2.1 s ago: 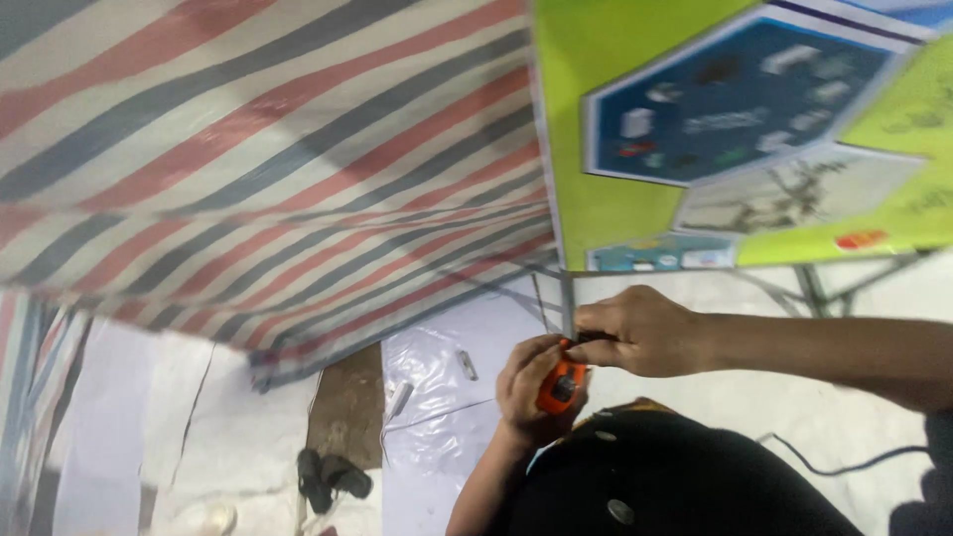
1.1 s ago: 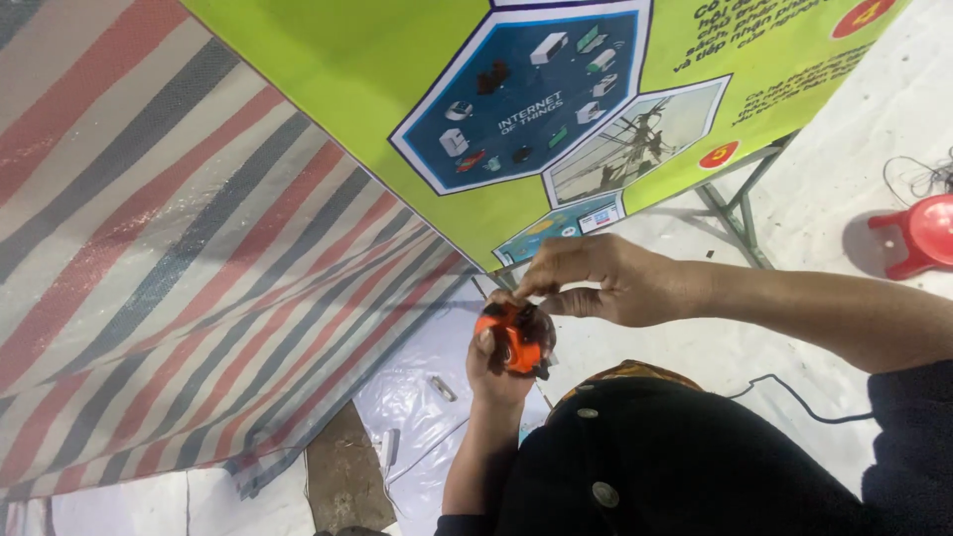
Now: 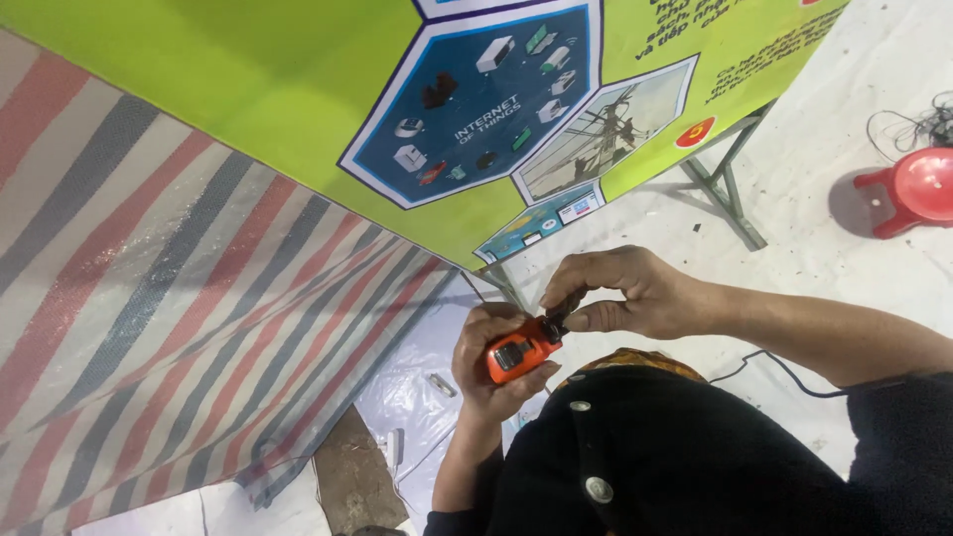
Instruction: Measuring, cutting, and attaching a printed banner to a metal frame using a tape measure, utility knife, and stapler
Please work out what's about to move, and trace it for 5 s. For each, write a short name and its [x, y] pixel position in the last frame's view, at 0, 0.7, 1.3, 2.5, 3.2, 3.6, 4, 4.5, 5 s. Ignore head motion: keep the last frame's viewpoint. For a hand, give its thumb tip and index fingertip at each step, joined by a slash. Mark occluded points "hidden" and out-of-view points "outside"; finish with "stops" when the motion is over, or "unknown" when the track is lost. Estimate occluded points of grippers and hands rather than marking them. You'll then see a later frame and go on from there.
orange tape measure: [517, 353] [563, 345] [571, 322] [599, 330] [589, 348] [591, 329] [604, 324] [669, 309] [731, 297]
left hand: [555, 367]/[517, 326] [586, 359]/[558, 333] [571, 343]/[559, 293] [626, 353]/[574, 314] [617, 375]/[559, 334] [569, 318]/[578, 298] [586, 303]/[592, 295] [651, 296]/[643, 288] [735, 287]/[716, 258]
right hand: [570, 321]/[544, 308] [588, 328]/[575, 307] [632, 330]/[611, 305] [640, 332]/[634, 284] [639, 332]/[624, 323] [639, 311]/[620, 293] [641, 308]/[634, 304] [717, 309]/[708, 303] [831, 276]/[824, 254]

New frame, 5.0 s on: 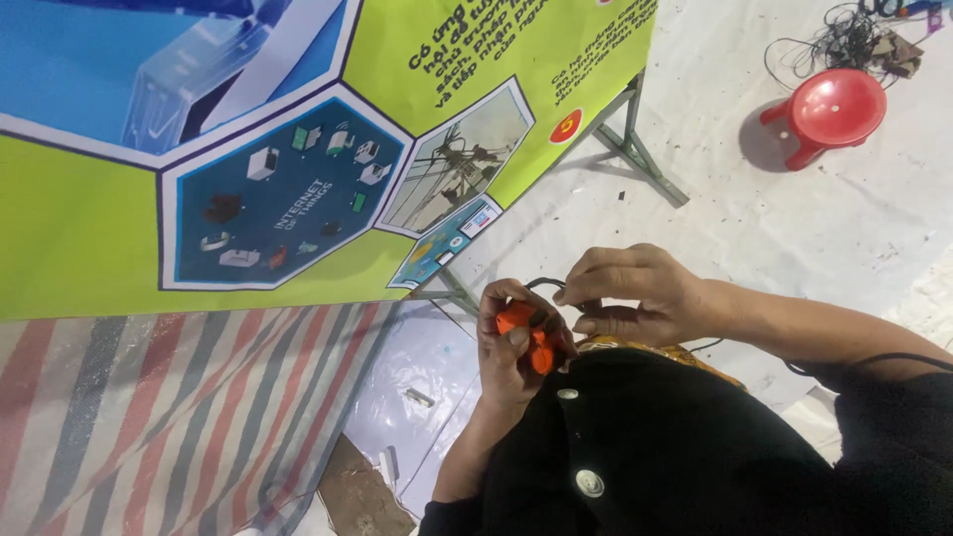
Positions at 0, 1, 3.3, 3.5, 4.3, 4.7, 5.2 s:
orange tape measure: [530, 337] [528, 288] [892, 352] [940, 288] outside outside outside
left hand: [524, 332]/[520, 297] [519, 305]/[508, 259] [626, 296]/[617, 302] [760, 145]/[762, 176] [830, 36]/[801, 57] outside/[897, 13] outside
right hand: [576, 321]/[563, 304] [543, 312]/[519, 244] [879, 346]/[863, 347] [922, 290]/[911, 290] outside outside outside

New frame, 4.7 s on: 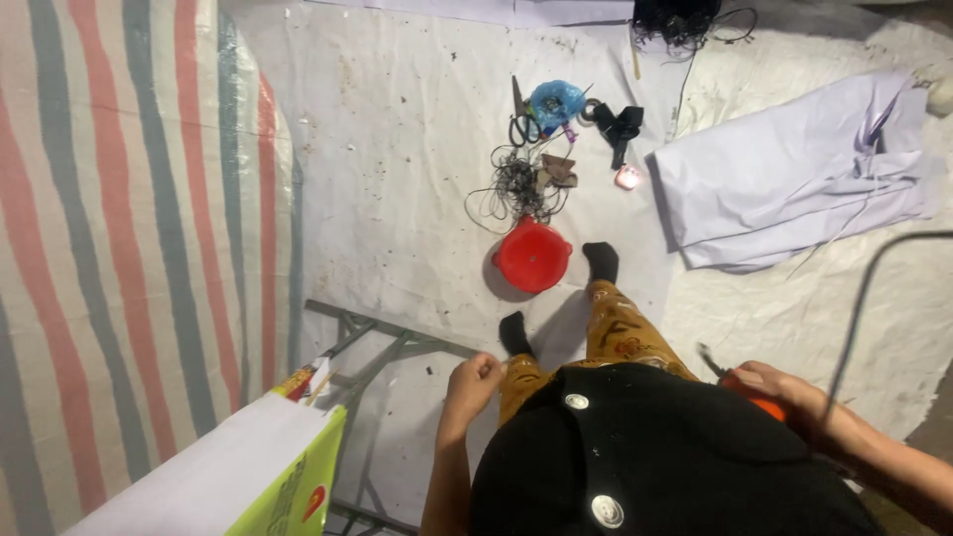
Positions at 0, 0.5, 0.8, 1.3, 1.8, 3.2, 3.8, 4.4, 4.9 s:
orange tape measure: [752, 399] [728, 292] [671, 257] [588, 167] [580, 170] stops
purple lighter: [569, 134] [569, 134] [569, 134] [569, 134] [569, 134] [570, 136] [593, 152] [563, 172] [538, 189]
crumpled beige and brown rag: [552, 176] [552, 176] [552, 176] [552, 176] [552, 176] [552, 176] [552, 176] [545, 180] [511, 166]
left hand: [503, 368]/[502, 371] [581, 341]/[579, 347] [570, 332]/[568, 336] [586, 313]/[581, 318] [592, 284]/[590, 281] [582, 269]/[579, 265] [587, 286]/[584, 279] [592, 291]/[591, 285] [595, 286]/[593, 282]
right hand: [699, 357]/[697, 377] [709, 280]/[710, 298] [660, 248]/[657, 262] [580, 173]/[589, 174] [571, 177]/[587, 171] [570, 158]/[564, 153] [590, 162]/[599, 158] [542, 202]/[540, 193] [543, 196]/[530, 178]

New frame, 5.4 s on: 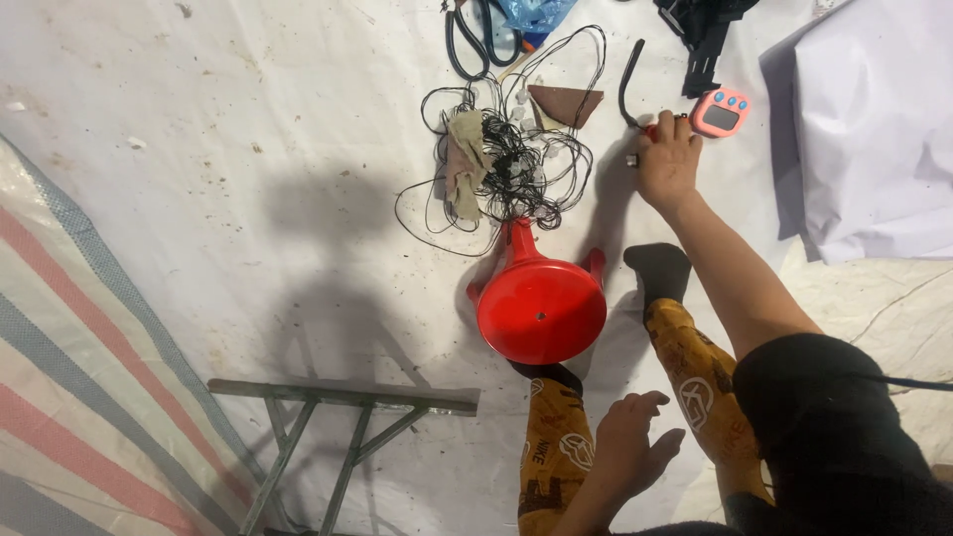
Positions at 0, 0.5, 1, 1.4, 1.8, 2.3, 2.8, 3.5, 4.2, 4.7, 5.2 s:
purple lighter: [634, 159] [621, 167] [607, 175] [564, 128] [516, 76] [518, 94] [521, 116] hidden hidden hidden outside
tangled black cord: [514, 167] [512, 165] [518, 167] [492, 170] stops
left hand: [679, 436]/[669, 406] [678, 427]/[666, 398] [675, 429]/[665, 398] [669, 429]/[655, 399] [638, 430]/[623, 396] [625, 424]/[610, 391] [640, 428]/[628, 403] outside unknown
right hand: [639, 165]/[641, 140] [556, 191]/[551, 168] [618, 175]/[614, 163] [468, 204]/[421, 186] [519, 86]/[503, 65] [515, 63]/[518, 58] [517, 128]/[514, 112] unknown

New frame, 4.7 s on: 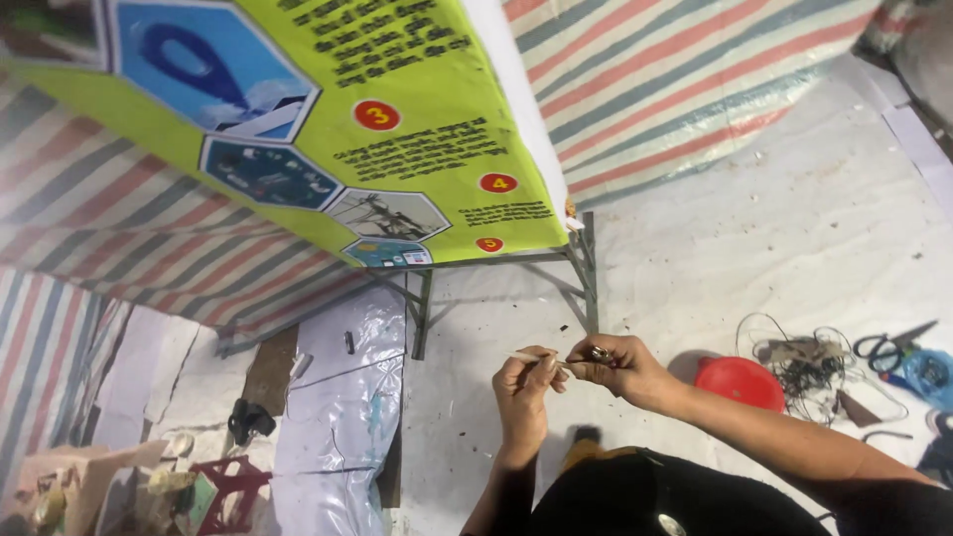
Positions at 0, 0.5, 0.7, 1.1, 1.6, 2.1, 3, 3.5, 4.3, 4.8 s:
purple lighter: [602, 356] [459, 356] [392, 368] [351, 326] [396, 70] outside outside outside outside outside
translucent glue stick: [539, 360] [418, 372] [353, 387] [310, 379] [295, 321] [308, 110] outside outside outside outside
left hand: [552, 361]/[553, 357] [407, 373]/[418, 366] [340, 387]/[352, 392] [302, 380]/[313, 384] [292, 317]/[303, 310] [297, 114]/[296, 106] outside outside outside outside
right hand: [574, 369]/[573, 370] [438, 368]/[449, 376] [371, 380]/[383, 385] [331, 335]/[339, 337] [380, 68]/[371, 65] outside outside outside outside outside

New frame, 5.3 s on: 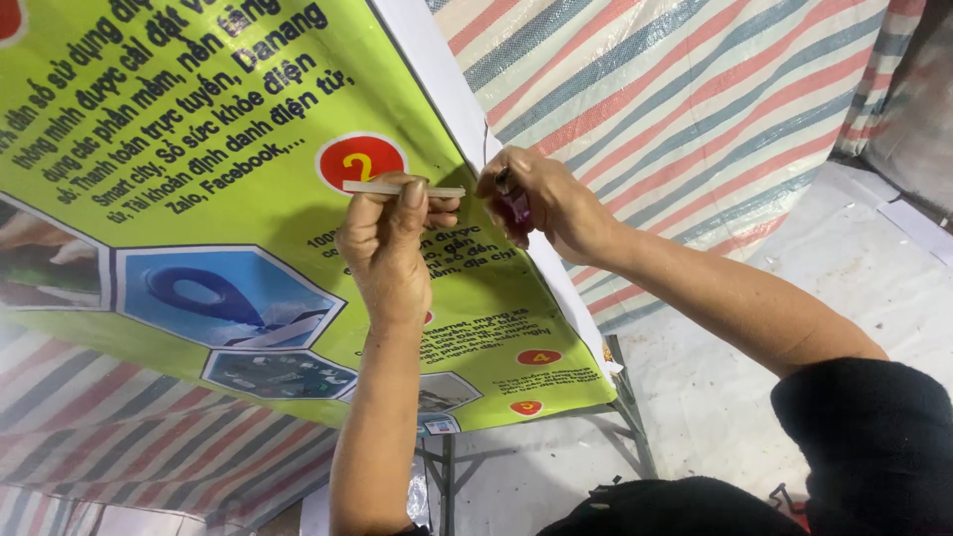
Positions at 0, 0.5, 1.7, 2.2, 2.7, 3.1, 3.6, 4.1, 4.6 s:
purple lighter: [514, 201] [508, 213] [506, 209] [480, 104] [431, 49] [434, 47] [424, 64] [430, 85] [427, 94]
translucent glue stick: [404, 189] [410, 188] [422, 183] [331, 97] [316, 33] [322, 21] outside outside outside
left hand: [420, 189]/[424, 185] [424, 188]/[429, 180] [432, 185]/[438, 175] [354, 95]/[349, 88] [338, 27]/[336, 26] [343, 19]/[342, 16] outside/[331, 7] outside/[328, 15] outside/[339, 23]
right hand: [513, 166]/[477, 192] [495, 176]/[473, 193] [496, 181]/[477, 204] [442, 132]/[442, 99] [406, 79]/[393, 27] [429, 76]/[395, 23] [426, 83]/[379, 1] [425, 112]/[369, 13] [426, 119]/[367, 22]

